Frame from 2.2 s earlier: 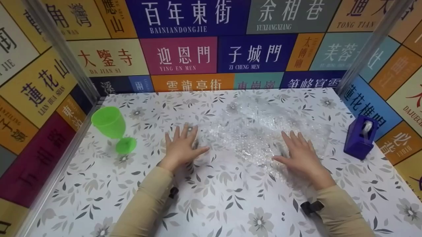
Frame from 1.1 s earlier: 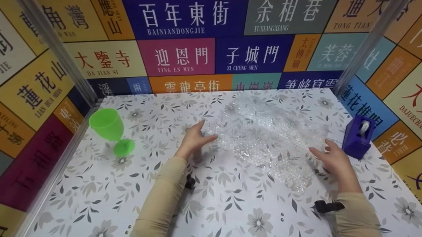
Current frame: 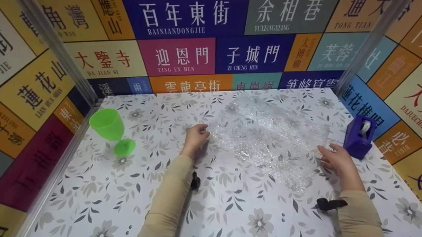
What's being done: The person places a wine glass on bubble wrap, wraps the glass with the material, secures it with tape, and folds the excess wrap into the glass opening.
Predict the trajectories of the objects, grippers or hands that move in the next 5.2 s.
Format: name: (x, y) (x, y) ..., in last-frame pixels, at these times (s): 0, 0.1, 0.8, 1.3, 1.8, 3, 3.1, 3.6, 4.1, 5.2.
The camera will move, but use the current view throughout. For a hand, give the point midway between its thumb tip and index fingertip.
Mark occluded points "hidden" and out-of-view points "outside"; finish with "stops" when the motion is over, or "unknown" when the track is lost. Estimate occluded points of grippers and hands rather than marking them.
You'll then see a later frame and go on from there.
clear bubble wrap sheet: (270, 138) (269, 138) (264, 139) (253, 140) (236, 143) (227, 142) stops
left hand: (212, 126) (212, 127) (206, 126) (193, 130) (178, 149) (174, 162) (174, 164) (170, 162) (154, 155) (117, 142)
right hand: (328, 142) (328, 142) (318, 142) (308, 135) (293, 133) (281, 125) (280, 124) (278, 125) (271, 136) (265, 149)

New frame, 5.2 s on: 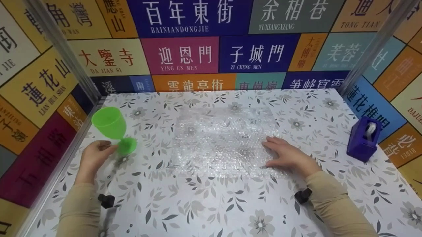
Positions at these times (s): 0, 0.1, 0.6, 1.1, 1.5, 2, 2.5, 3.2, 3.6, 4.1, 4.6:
green plastic wine glass: (115, 131) (115, 131) (115, 131) (115, 130) (121, 131) (137, 127) (151, 123) (173, 127) (184, 134) (190, 140) (192, 142)
left hand: (119, 140) (119, 138) (122, 134) (123, 133) (131, 134) (144, 131) (157, 130) (178, 135) (187, 141) (194, 148) (197, 151)

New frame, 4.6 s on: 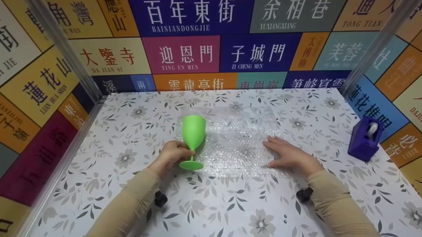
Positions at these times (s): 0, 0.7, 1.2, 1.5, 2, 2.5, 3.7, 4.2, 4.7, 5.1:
right hand: (269, 150) (270, 150) (269, 150) (266, 146) (250, 139) (237, 137) (204, 138) (197, 138) stops

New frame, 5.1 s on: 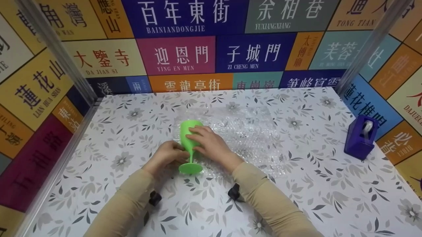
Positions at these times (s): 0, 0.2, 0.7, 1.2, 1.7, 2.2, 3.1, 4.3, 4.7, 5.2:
green plastic wine glass: (191, 145) (191, 145) (190, 145) (191, 145) (191, 145) (192, 145) (193, 145) (199, 145) (202, 145) (204, 145)
left hand: (192, 150) (186, 145) (176, 134) (172, 129) (176, 133) (179, 131) (185, 129) (196, 129) (203, 131) (206, 135)

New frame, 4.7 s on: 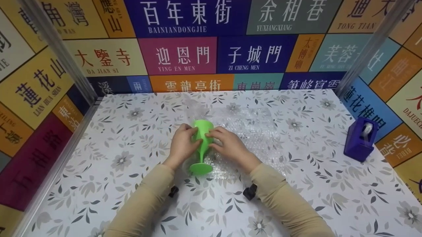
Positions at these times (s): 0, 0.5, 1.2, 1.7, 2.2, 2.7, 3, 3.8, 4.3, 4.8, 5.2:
green plastic wine glass: (202, 145) (204, 146) (206, 145) (207, 145) (209, 146) (210, 145) (212, 146) (216, 146) (218, 146) (219, 146) (216, 148)
left hand: (204, 131) (206, 135) (211, 136) (214, 137) (208, 128) (209, 129) (213, 129) (221, 130) (225, 131) stops
right hand: (211, 137) (213, 137) (213, 130) (215, 129) (216, 130) (218, 130) (220, 129) (226, 128) (233, 123) (229, 125) (228, 127)

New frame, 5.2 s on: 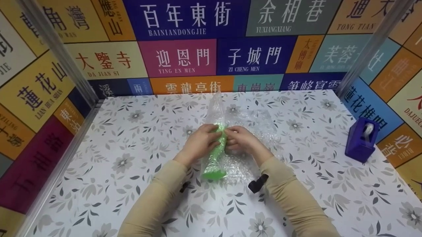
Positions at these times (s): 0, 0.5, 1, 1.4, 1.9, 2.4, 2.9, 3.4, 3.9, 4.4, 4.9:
left hand: (226, 135) (226, 136) (227, 140) (226, 133) (205, 121) (205, 127) (210, 130) stops

